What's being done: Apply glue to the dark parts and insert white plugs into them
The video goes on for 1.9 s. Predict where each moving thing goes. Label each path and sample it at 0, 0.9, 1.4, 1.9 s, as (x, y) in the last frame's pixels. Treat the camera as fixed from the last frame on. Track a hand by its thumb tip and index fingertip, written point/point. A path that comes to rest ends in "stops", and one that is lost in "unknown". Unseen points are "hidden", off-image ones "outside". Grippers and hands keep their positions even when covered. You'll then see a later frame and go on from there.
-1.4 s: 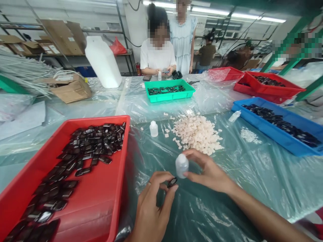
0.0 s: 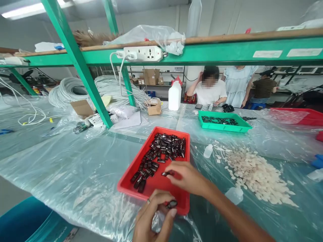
dark plastic shell: hidden (221, 152) (225, 157) (234, 158)
dark glossy plastic part: (168, 173) (233, 159) (234, 164) (235, 165)
right hand: (166, 177)/(165, 176) (236, 165)/(237, 162) (238, 170)/(234, 165) (240, 170)/(240, 170)

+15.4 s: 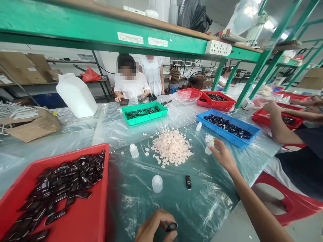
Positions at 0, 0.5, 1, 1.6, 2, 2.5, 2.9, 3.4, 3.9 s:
dark plastic shell: hidden hidden (166, 223) (159, 222) (160, 222) (161, 222) (163, 221) (164, 221) (168, 226)
small white plug: hidden hidden (180, 161) (163, 217) (164, 216) (167, 218) (168, 218) (169, 217) (172, 224)
right hand: (210, 145)/(212, 140) (178, 166)/(177, 162) (179, 166)/(179, 165) (167, 221)/(163, 223) (169, 224)/(159, 219) (177, 213)/(166, 208) (189, 152)/(190, 153) (172, 213)/(176, 219) (171, 224)/(173, 228)

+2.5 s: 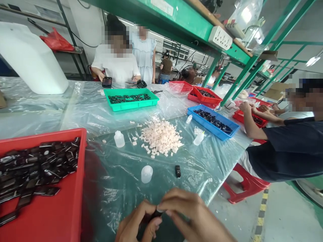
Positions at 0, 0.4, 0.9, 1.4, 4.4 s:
dark plastic shell: (152, 212) (153, 212) (155, 211) (159, 216) hidden
small white plug: (160, 208) (161, 208) (161, 207) (164, 214) hidden
right hand: (170, 202)/(158, 199) (180, 142)/(181, 143) (166, 202)/(169, 208) (164, 214)/(166, 217) (175, 172)/(180, 175)

